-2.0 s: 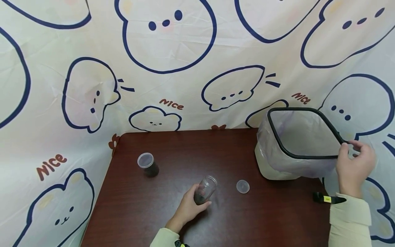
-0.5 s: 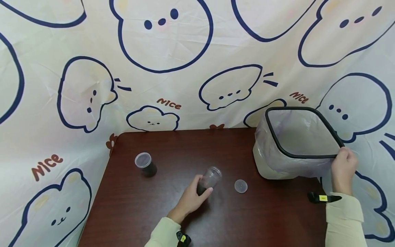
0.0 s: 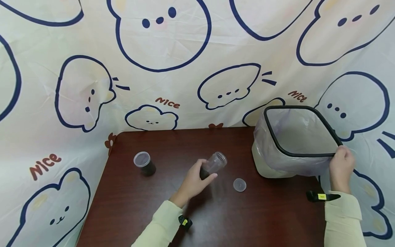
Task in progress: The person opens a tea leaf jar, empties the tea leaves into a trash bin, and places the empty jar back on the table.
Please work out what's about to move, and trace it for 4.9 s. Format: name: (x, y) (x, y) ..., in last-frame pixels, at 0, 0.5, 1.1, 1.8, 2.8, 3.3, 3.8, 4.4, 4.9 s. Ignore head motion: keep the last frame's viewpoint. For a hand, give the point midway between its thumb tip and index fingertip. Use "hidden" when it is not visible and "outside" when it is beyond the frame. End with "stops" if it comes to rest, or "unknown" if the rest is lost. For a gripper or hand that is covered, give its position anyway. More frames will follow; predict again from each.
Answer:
clear plastic tea jar: (214, 165) (219, 151) (231, 140) (251, 132) (274, 123) (278, 124) stops
left hand: (209, 169) (215, 155) (226, 143) (245, 136) (264, 127) (267, 126) (270, 127) (270, 125) (272, 123)

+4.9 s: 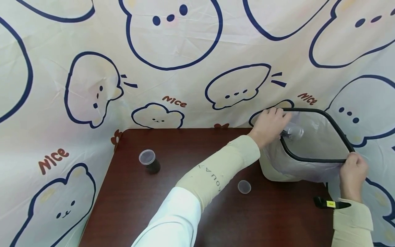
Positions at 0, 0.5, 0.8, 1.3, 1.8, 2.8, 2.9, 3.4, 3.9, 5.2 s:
clear plastic tea jar: (289, 127) (290, 128) (290, 129) (291, 129) (291, 128) (294, 129) (297, 128) (294, 128) (291, 127) (300, 128)
left hand: (282, 126) (284, 123) (284, 121) (283, 120) (285, 119) (288, 120) (290, 119) (290, 121) (289, 118) (296, 119)

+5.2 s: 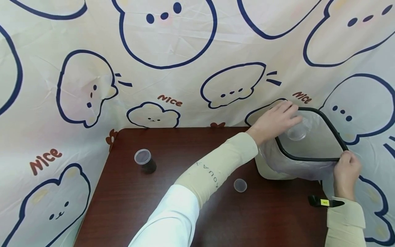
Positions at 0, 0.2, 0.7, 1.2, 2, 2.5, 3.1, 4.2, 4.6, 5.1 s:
clear plastic tea jar: (294, 126) (295, 126) (294, 124) (295, 124) (297, 122) (290, 123) (287, 127) (249, 150) (235, 162) (227, 171)
left hand: (290, 117) (290, 115) (287, 114) (287, 115) (284, 122) (279, 122) (278, 129) (245, 152) (233, 164) (225, 173)

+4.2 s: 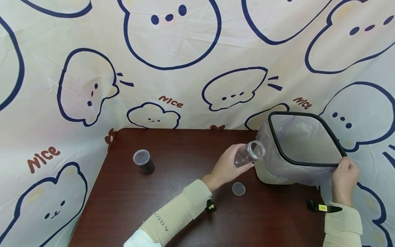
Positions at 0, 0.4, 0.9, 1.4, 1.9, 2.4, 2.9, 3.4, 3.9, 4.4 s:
clear plastic tea jar: (249, 154) (235, 165) (227, 174) (221, 180) (221, 182) (223, 184) stops
left hand: (246, 156) (233, 167) (225, 176) (220, 181) (220, 184) (221, 185) (223, 186) (223, 187) (219, 188) (203, 180)

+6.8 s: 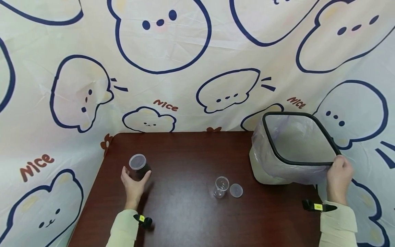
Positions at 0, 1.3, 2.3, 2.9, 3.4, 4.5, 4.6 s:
lidded jar of tea leaves: (139, 166) (139, 165) (139, 165) (141, 168) (141, 169) (150, 164) (153, 165)
left hand: (133, 169) (137, 163) (139, 165) (141, 168) (142, 169) (150, 167) (153, 167)
right hand: (334, 162) (335, 162) (334, 162) (333, 162) (333, 159) (358, 159) (357, 158)

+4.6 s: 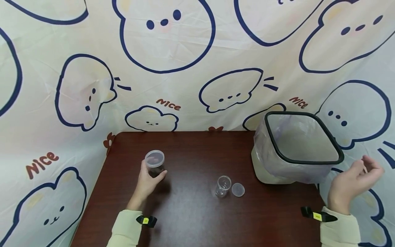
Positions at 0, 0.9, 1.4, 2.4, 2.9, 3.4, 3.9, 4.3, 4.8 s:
lidded jar of tea leaves: (156, 163) (172, 162) (180, 162) (199, 169) (206, 171) (210, 173) stops
left hand: (156, 165) (172, 164) (180, 164) (198, 171) (202, 173) (205, 176) stops
right hand: (360, 158) (307, 154) (270, 155) (227, 160) (216, 161) (209, 166) (205, 169) stops

